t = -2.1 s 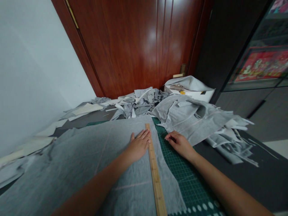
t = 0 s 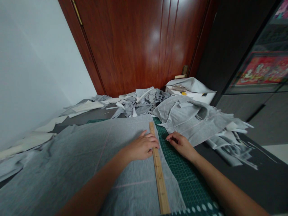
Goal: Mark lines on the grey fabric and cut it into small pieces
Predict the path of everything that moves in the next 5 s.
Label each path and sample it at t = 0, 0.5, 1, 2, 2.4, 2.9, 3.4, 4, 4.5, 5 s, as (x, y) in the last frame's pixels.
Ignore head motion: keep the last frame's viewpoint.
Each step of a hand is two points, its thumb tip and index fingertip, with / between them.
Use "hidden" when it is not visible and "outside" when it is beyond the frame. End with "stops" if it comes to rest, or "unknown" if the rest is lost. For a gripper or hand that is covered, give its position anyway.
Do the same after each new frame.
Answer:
wooden ruler: (157, 162) (159, 158) (158, 159) (155, 157) (155, 157) stops
left hand: (152, 150)/(160, 151) (154, 148)/(160, 148) (149, 145)/(157, 145) (149, 142)/(157, 144) (149, 141)/(156, 142) (157, 171)/(157, 140) (156, 174)/(158, 141) unknown

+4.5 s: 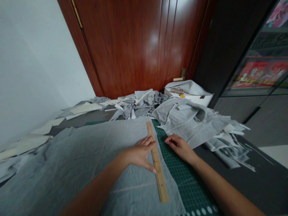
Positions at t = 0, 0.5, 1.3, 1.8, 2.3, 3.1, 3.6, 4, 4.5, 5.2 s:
small pink tailor's chalk: (166, 141) (166, 141) (166, 141) (154, 127) (151, 121) (151, 121) (152, 124) (152, 123) (155, 121) hidden
left hand: (157, 176)/(157, 143) (157, 175)/(156, 142) (155, 150)/(157, 142) (157, 152)/(153, 136) (156, 147)/(153, 136) stops
right hand: (168, 142)/(165, 144) (168, 142)/(165, 143) (168, 142)/(165, 143) (154, 128)/(153, 127) (152, 121)/(151, 121) (152, 122)/(151, 122) (153, 124)/(152, 124) (153, 124)/(152, 124) (156, 120)/(155, 119) (153, 118)/(153, 119)

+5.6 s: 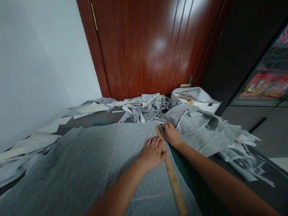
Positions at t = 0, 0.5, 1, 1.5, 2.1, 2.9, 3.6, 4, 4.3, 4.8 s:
left hand: (168, 152)/(163, 140) (167, 153)/(163, 140) (167, 152)/(163, 140) (165, 147)/(163, 139) (163, 140)/(163, 135) (164, 140)/(162, 133) stops
right hand: (166, 130)/(163, 126) (164, 125)/(165, 124) (162, 125)/(162, 125) (161, 125)/(160, 125) (162, 123)/(160, 122) (161, 126)/(160, 126) (162, 127)/(160, 128) (163, 129)/(161, 130) (163, 130)/(161, 130) (161, 126)/(160, 126)

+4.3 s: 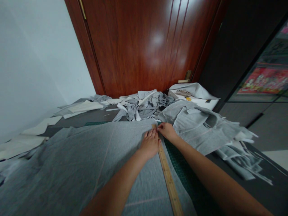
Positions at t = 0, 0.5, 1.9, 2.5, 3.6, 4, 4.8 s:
small pink tailor's chalk: (158, 128) (156, 124) (160, 136) (158, 127) (162, 140) (170, 152) (172, 147)
left hand: (160, 139)/(158, 132) (160, 139)/(158, 132) (159, 139)/(158, 132) (159, 139)/(158, 131) (159, 139)/(158, 132) (159, 139)/(158, 131) (161, 149)/(162, 138)
right hand: (159, 129)/(158, 129) (158, 124)/(156, 124) (163, 136)/(160, 137) (160, 127)/(157, 128) (164, 140)/(161, 141) (171, 152)/(170, 153) (175, 148)/(171, 148)

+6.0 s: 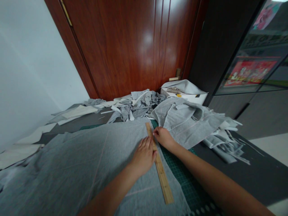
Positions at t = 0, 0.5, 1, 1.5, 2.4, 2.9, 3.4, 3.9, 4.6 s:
small pink tailor's chalk: (154, 133) (156, 141) (158, 148) (170, 180) (169, 152) (157, 139) (157, 140) (159, 148) (160, 150)
left hand: (156, 151)/(154, 140) (156, 151)/(155, 140) (156, 151)/(154, 141) (157, 151)/(154, 140) (155, 152)/(158, 145) (155, 152)/(158, 144) (159, 156)/(157, 144) (162, 165)/(159, 145) (163, 165)/(159, 145)
right hand: (156, 133)/(153, 134) (159, 141)/(156, 142) (161, 147)/(158, 148) (172, 176)/(169, 178) (172, 154)/(168, 154) (158, 139)/(157, 140) (158, 140)/(156, 141) (162, 149)/(159, 150) (163, 149)/(160, 150)

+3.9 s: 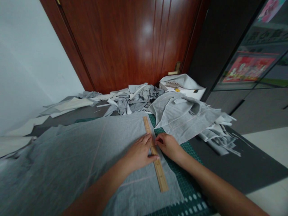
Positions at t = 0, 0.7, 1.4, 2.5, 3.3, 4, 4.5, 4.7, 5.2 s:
small pink tailor's chalk: (156, 142) (157, 143) (156, 144) (159, 152) (159, 150) (159, 152) (160, 157) (163, 160) (161, 147)
left hand: (158, 157)/(155, 139) (158, 157)/(155, 139) (158, 158)/(154, 139) (158, 157)/(153, 138) (160, 164)/(155, 143) stops
right hand: (158, 142)/(155, 143) (159, 142)/(157, 143) (159, 145)/(156, 145) (162, 151)/(160, 152) (161, 149)/(159, 150) (162, 151)/(159, 152) (163, 157)/(161, 158) (166, 158)/(163, 159) (163, 147)/(161, 149)

